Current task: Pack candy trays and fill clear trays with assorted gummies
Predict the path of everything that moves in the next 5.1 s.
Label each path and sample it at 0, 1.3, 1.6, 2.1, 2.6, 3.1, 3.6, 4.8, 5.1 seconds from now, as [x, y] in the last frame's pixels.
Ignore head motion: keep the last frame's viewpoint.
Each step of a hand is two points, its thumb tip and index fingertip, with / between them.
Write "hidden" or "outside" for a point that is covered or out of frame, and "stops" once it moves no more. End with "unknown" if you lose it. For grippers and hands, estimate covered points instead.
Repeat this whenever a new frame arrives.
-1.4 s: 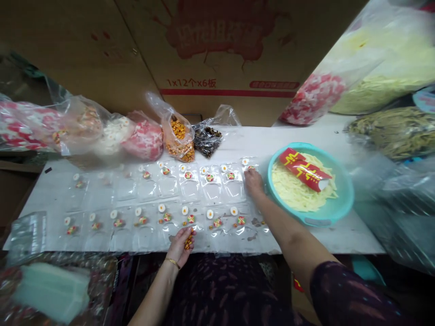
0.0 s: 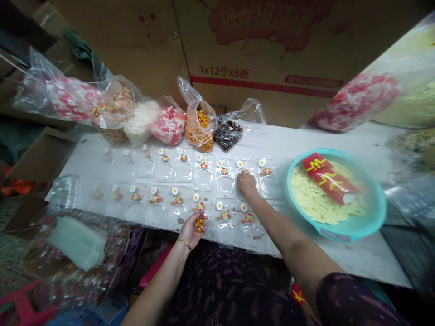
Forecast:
handful of orange gummies: [200, 224] [184, 233] [190, 229] [176, 222] [160, 239] [166, 244] [120, 227] [124, 201] [125, 205]
left hand: [200, 214]/[202, 212] [187, 219]/[188, 217] [194, 215]/[193, 216] [178, 213]/[178, 212] [160, 233]/[160, 228] [165, 230]/[166, 231] [125, 215]/[129, 213] [128, 192]/[131, 191] [128, 194]/[130, 193]
right hand: [241, 179]/[238, 180] [219, 174]/[216, 175] [196, 214]/[192, 212] [195, 181]/[192, 181] [198, 168]/[196, 169] [165, 231]/[163, 231] [163, 186]/[170, 186] [160, 168]/[160, 167] [135, 186]/[134, 187]

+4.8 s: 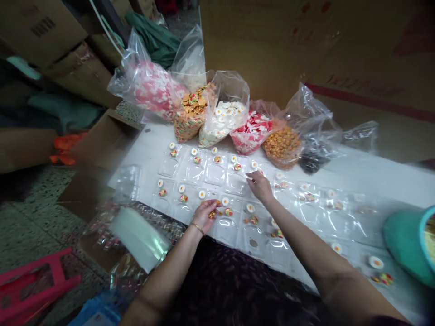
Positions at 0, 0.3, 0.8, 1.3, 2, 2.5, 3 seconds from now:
handful of orange gummies: [212, 215] [210, 218] [193, 218] [197, 207] [185, 214] [187, 213] [185, 199]
left hand: [218, 205]/[216, 203] [214, 206]/[213, 203] [194, 215]/[193, 209] [196, 202]/[195, 194] [186, 207]/[184, 204] [187, 205]/[187, 203] [177, 192]/[185, 192]
right hand: [244, 181]/[240, 179] [222, 198]/[219, 198] [231, 169]/[229, 170] [202, 197]/[199, 197] [211, 160]/[210, 161] [211, 157]/[210, 158] [203, 167]/[200, 166]

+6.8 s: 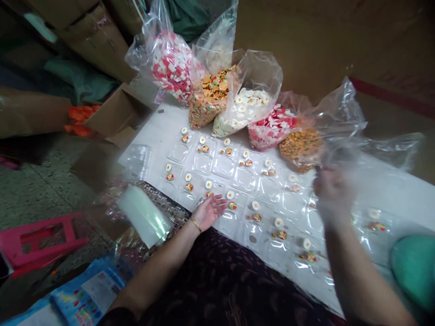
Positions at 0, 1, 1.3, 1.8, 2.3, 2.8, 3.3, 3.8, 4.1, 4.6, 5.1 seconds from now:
handful of orange gummies: hidden [180, 223] [175, 230] [174, 226] [179, 215] [170, 220] [162, 221] [165, 214] [163, 211] [155, 219] [163, 207]
left hand: [212, 194]/[221, 196] [183, 212]/[183, 215] [177, 220]/[178, 222] [176, 215]/[177, 217] [179, 208]/[184, 204] [171, 209]/[172, 211] [163, 214]/[163, 212] [167, 206]/[168, 200] [163, 201]/[165, 201] [154, 211]/[158, 209] [162, 197]/[166, 198]
right hand: [317, 171]/[317, 166] [209, 208]/[211, 206] [202, 202]/[203, 202] [204, 201]/[202, 200] [197, 202]/[193, 198] [186, 188]/[186, 187] [184, 185]/[183, 186] [168, 204]/[165, 204] [174, 185]/[174, 184] [163, 175]/[165, 175] [164, 200]/[161, 202]

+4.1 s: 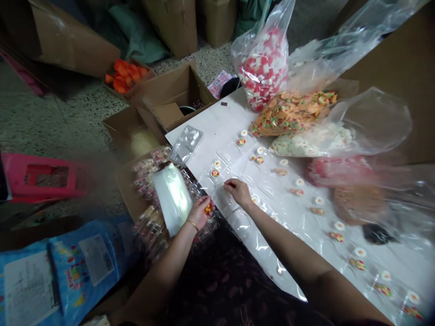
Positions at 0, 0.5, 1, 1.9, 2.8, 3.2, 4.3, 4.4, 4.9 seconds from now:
handful of orange gummies: [208, 209] [196, 214] [210, 205] [212, 206] [204, 204] [274, 213] hidden hidden hidden
left hand: [212, 199]/[210, 199] [198, 205]/[199, 204] [213, 194]/[212, 196] [215, 197]/[214, 197] [204, 196]/[205, 193] [276, 221]/[278, 204] [259, 223]/[249, 215] [263, 225]/[253, 217] [268, 243]/[256, 234]
right hand: [225, 185]/[223, 184] [208, 169]/[209, 168] [212, 198]/[208, 198] [242, 142]/[241, 143] [237, 153]/[233, 157] [275, 200]/[266, 201] outside outside unknown

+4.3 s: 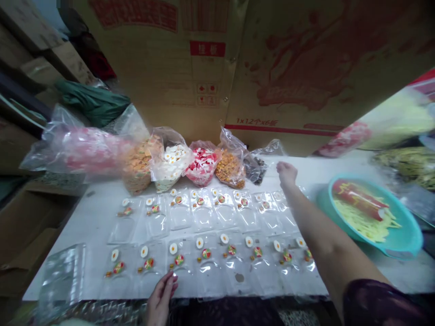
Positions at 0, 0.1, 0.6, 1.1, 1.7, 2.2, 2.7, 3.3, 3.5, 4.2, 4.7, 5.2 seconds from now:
handful of dark brown gummies: hidden hidden hidden hidden hidden hidden [305, 272] [317, 269] [310, 271] [323, 275] [311, 280] [310, 279]
left hand: [172, 280]/[172, 274] [175, 277]/[175, 271] [193, 286]/[189, 284] [203, 271]/[197, 270] [241, 227]/[250, 228] [260, 254]/[263, 254] [305, 257]/[305, 256] [323, 256]/[315, 256] [314, 260]/[308, 260] [328, 261]/[322, 262] [312, 261]/[306, 263] [308, 263]/[305, 262]

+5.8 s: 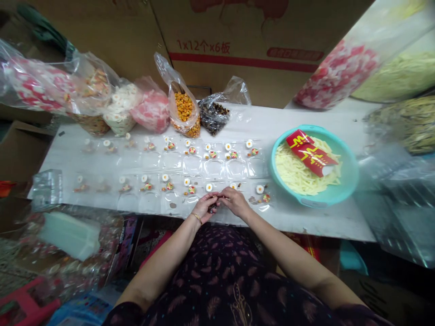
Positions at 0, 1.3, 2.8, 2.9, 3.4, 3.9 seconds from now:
handful of dark brown gummies: [213, 206] [198, 206] [191, 193] [191, 192] [191, 192] [204, 174]
left hand: [218, 197]/[218, 193] [199, 200]/[203, 194] [192, 187]/[196, 182] [193, 188]/[196, 182] [192, 185]/[195, 180] [203, 169]/[208, 163]
right hand: [221, 198]/[217, 196] [205, 201]/[198, 197] [234, 165]/[229, 167] [254, 150]/[249, 151] [258, 137]/[253, 134] [240, 148]/[236, 144]

